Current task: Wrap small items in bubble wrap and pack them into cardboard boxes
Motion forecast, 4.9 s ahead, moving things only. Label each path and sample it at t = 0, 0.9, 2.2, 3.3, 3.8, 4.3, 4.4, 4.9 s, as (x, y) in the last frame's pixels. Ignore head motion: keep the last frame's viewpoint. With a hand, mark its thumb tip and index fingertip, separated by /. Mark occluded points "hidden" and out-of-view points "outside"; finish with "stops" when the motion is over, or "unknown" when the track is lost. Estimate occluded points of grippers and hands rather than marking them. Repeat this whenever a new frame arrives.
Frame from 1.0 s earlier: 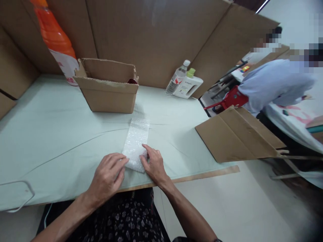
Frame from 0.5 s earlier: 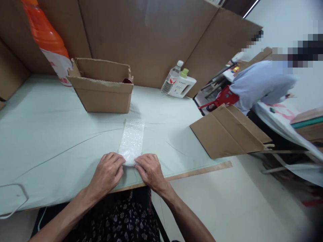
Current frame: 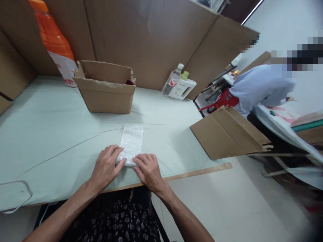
bubble wrap strip: (131, 147) (122, 160) (132, 146) (105, 121) (108, 118) (127, 120) (125, 119) hidden
cardboard box with snack packets: (107, 89) (107, 89) (107, 89) (103, 120) (104, 118) (125, 123) (123, 121) hidden
left hand: (123, 158)/(124, 151) (120, 161)/(116, 151) (108, 126)/(108, 115) (84, 141)/(94, 138) (70, 145)/(43, 126) (102, 144)/(91, 131) (103, 150)/(91, 136) unknown
right hand: (134, 167)/(131, 162) (128, 164)/(126, 159) (134, 152)/(132, 149) (112, 120)/(111, 120) (145, 98)/(143, 93) (138, 135)/(141, 133) (137, 131)/(139, 131) unknown

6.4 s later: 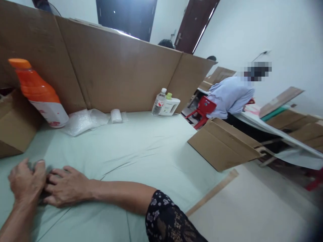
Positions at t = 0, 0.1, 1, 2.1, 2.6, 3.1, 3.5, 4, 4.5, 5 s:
cardboard box with white carton: (225, 145) (225, 145) (212, 144) (96, 146) (98, 148) (93, 146) (98, 138) (96, 132) stops
bubble wrap strip: (116, 116) (116, 116) (116, 116) (116, 116) (113, 114) (142, 148) (141, 142) (139, 148) (140, 163) (141, 179)
right hand: (39, 202)/(44, 189) (50, 210)/(53, 194) (212, 135)/(216, 139) (133, 155)/(127, 145) (117, 114)/(117, 110) (147, 161)/(145, 153) (123, 149)/(122, 137) (143, 151)/(141, 144) (157, 171)/(152, 171) (152, 208)/(146, 210)

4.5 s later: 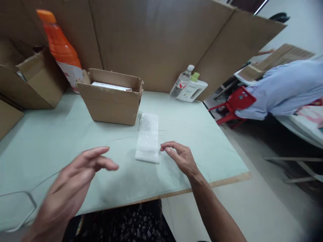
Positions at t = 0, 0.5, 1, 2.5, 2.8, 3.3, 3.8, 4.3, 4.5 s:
cardboard box with white carton: (112, 98) (112, 98) (112, 98) (112, 98) (112, 98) (112, 98) (112, 98) (118, 102) (115, 120)
bubble wrap strip: (148, 138) (147, 152) (144, 154) (143, 159) (143, 167) (140, 167) (151, 164) (151, 165) (164, 153)
right hand: (163, 148)/(159, 147) (151, 176)/(145, 175) (153, 187)/(150, 180) (146, 181)/(145, 170) (148, 180)/(146, 170) (148, 175)/(146, 167) (153, 168)/(150, 164) (155, 166)/(151, 163) (170, 157)/(165, 151)

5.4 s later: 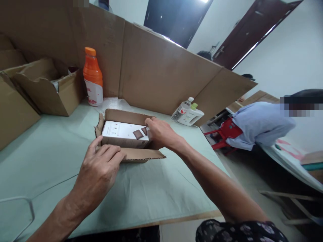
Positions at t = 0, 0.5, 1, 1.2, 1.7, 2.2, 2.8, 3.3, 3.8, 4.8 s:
cardboard box with white carton: (127, 138) (128, 139) (115, 142) (57, 136) (13, 124) (6, 118) stops
bubble wrap strip: (149, 132) (150, 132) (135, 127) (89, 112) hidden hidden hidden hidden hidden hidden
left hand: (116, 158)/(128, 155) (106, 153)/(94, 137) (100, 176)/(84, 160) (61, 172)/(25, 161) (54, 159)/(15, 154) (43, 159)/(14, 153) (47, 171)/(37, 161) (46, 171)/(44, 164) (55, 172)/(58, 166) (54, 168)/(60, 160)
right hand: (150, 129)/(147, 127) (148, 155)/(150, 141) (137, 146)/(137, 139) (99, 132)/(98, 119) (62, 142)/(65, 124) (62, 172)/(63, 156) (59, 185)/(57, 170) (62, 184)/(59, 171) (69, 183)/(64, 171) (17, 83)/(21, 85)

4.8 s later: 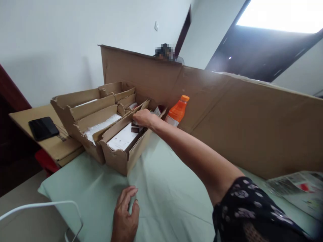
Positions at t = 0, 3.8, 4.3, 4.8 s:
large bubble wrap sheet: (102, 126) (102, 126) (110, 119) (167, 117)
left hand: (133, 200)/(138, 192) (119, 146)/(113, 146) (107, 119)/(106, 120) (156, 115)/(158, 116)
right hand: (136, 120)/(135, 120) (181, 162)/(179, 157) (183, 163)/(180, 158) (162, 120)/(159, 112)

